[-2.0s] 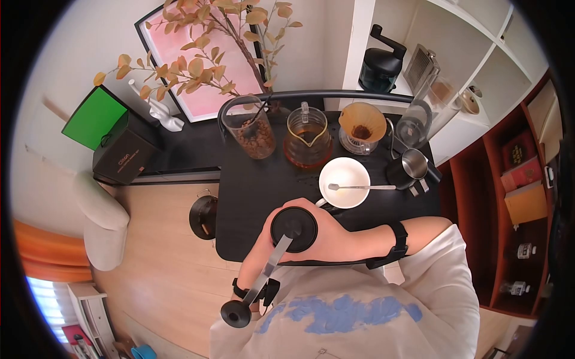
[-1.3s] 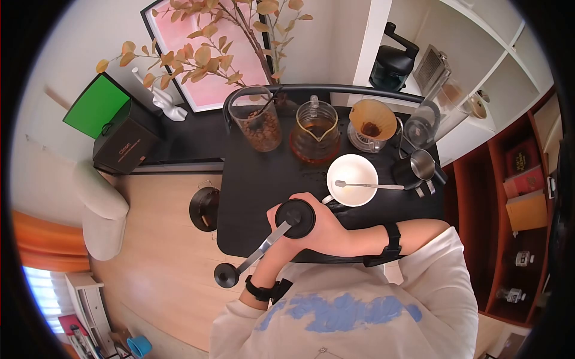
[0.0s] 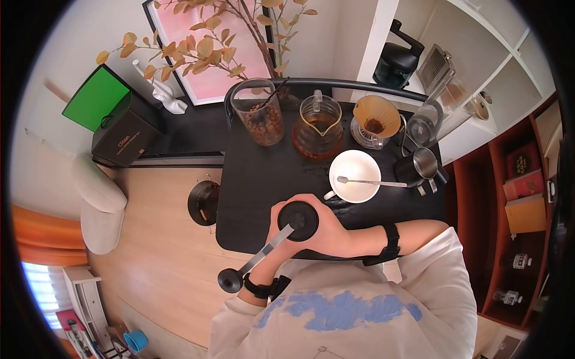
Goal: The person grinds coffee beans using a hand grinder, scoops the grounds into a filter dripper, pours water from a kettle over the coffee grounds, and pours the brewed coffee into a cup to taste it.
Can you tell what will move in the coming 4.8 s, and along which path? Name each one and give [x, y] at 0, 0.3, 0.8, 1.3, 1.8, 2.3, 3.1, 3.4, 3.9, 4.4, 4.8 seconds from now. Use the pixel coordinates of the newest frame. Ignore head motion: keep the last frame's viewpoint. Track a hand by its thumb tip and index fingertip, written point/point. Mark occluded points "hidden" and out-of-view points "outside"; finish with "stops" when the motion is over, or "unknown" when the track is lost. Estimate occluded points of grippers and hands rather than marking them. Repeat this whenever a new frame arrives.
black hand grinder with metal crank: [297, 221] [302, 214] [346, 194] [426, 235] [439, 216] [424, 199] [422, 205] stops
clear jar of coffee beans: [258, 113] [258, 113] [258, 113] [258, 113] [258, 113] [258, 113] [258, 113] [258, 113] [260, 113] [267, 138] [278, 148]
black long-handled scoop: [269, 99] [269, 99] [269, 99] [269, 99] [269, 99] [269, 99] [269, 99] [269, 99] [269, 99] [274, 141] [289, 159]
right hand: [286, 243]/[288, 202] [288, 236]/[293, 195] [324, 225]/[335, 175] [406, 247]/[423, 214] [423, 218]/[441, 201] [406, 205]/[432, 187] [432, 219]/[455, 206] [432, 225]/[446, 218] [438, 238]/[446, 236] [343, 230]/[352, 184] [304, 170]/[299, 160]

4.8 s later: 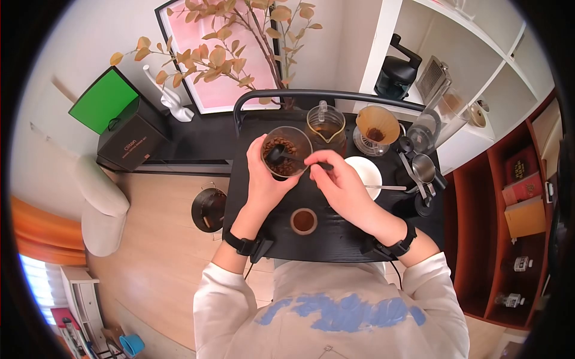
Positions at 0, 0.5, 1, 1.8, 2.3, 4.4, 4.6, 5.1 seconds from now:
small round grounds cup: [304, 221] [304, 221] [304, 221] [286, 211] stops
clear jar of coffee beans: [286, 153] [270, 139] stops
black long-handled scoop: [298, 161] [340, 156] [363, 188] [334, 214] [337, 214] [401, 140] [407, 147] [336, 202]
left hand: [297, 171]/[261, 136] [283, 155]/[245, 120] [292, 224]/[270, 181] [288, 220]/[285, 198] [287, 219]/[297, 200] [302, 220]/[284, 196] stops
right hand: [311, 172]/[307, 162] [363, 178]/[356, 171] [389, 203]/[383, 198] [350, 221]/[345, 213] [351, 218]/[346, 211] [406, 157]/[405, 148] [422, 162]/[420, 152] [357, 204]/[351, 196]

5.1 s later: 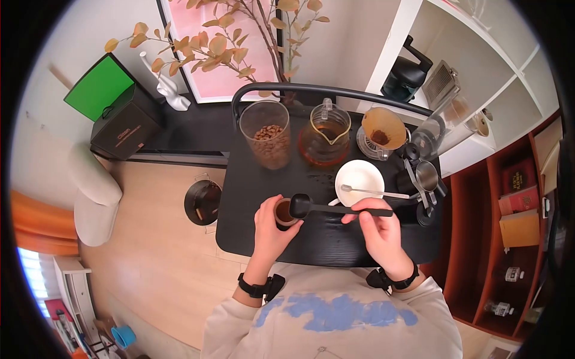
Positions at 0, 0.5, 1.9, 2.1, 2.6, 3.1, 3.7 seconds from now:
black long-handled scoop: [338, 209] [332, 145] [265, 141] stops
small black gooseneck kettle: [422, 177] [422, 177] [419, 180] [426, 182] [434, 171] [438, 169] [440, 168]
right hand: [361, 215]/[355, 207] [349, 176]/[346, 166] [436, 196]/[429, 202] [446, 196]/[438, 202] [466, 175]/[459, 187] [472, 170]/[466, 185] [475, 168]/[469, 184]

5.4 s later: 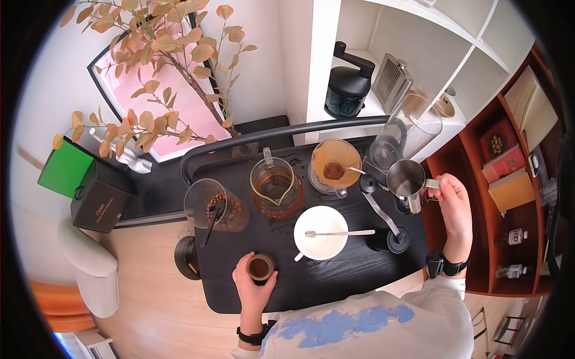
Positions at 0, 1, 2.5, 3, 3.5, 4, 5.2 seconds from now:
black hand grinder with metal crank: [394, 240] [394, 240] [394, 240] [394, 240] [395, 241] [409, 237] [323, 288]
small round grounds cup: hidden hidden [260, 267] [260, 267] [260, 268] [260, 268] [279, 279]
small black gooseneck kettle: [405, 184] [400, 191] [401, 198] [391, 195] stops
right hand: [443, 177]/[438, 191] [430, 189]/[426, 202] [426, 208]/[419, 218] [416, 211]/[417, 206] [384, 256]/[395, 224] [397, 245]/[418, 220] [312, 304]/[311, 270]

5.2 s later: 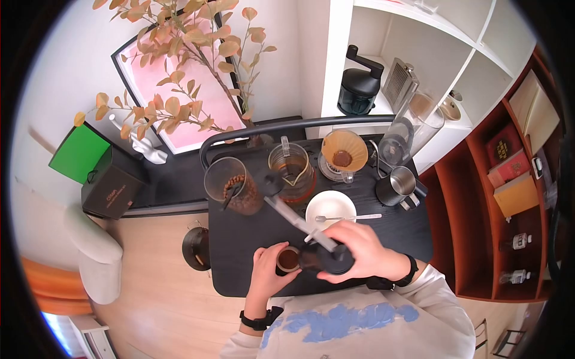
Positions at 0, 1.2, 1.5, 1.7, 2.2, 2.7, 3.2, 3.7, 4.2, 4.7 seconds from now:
black hand grinder with metal crank: [331, 258] [291, 266] [286, 265] [286, 265] [287, 269] [289, 266] [292, 267] [290, 274] [292, 268] [292, 268]
right hand: [319, 274]/[321, 238] [286, 276]/[279, 246] [282, 278]/[272, 249] [284, 279]/[272, 249] [290, 284]/[273, 251] [296, 283]/[279, 249] stops

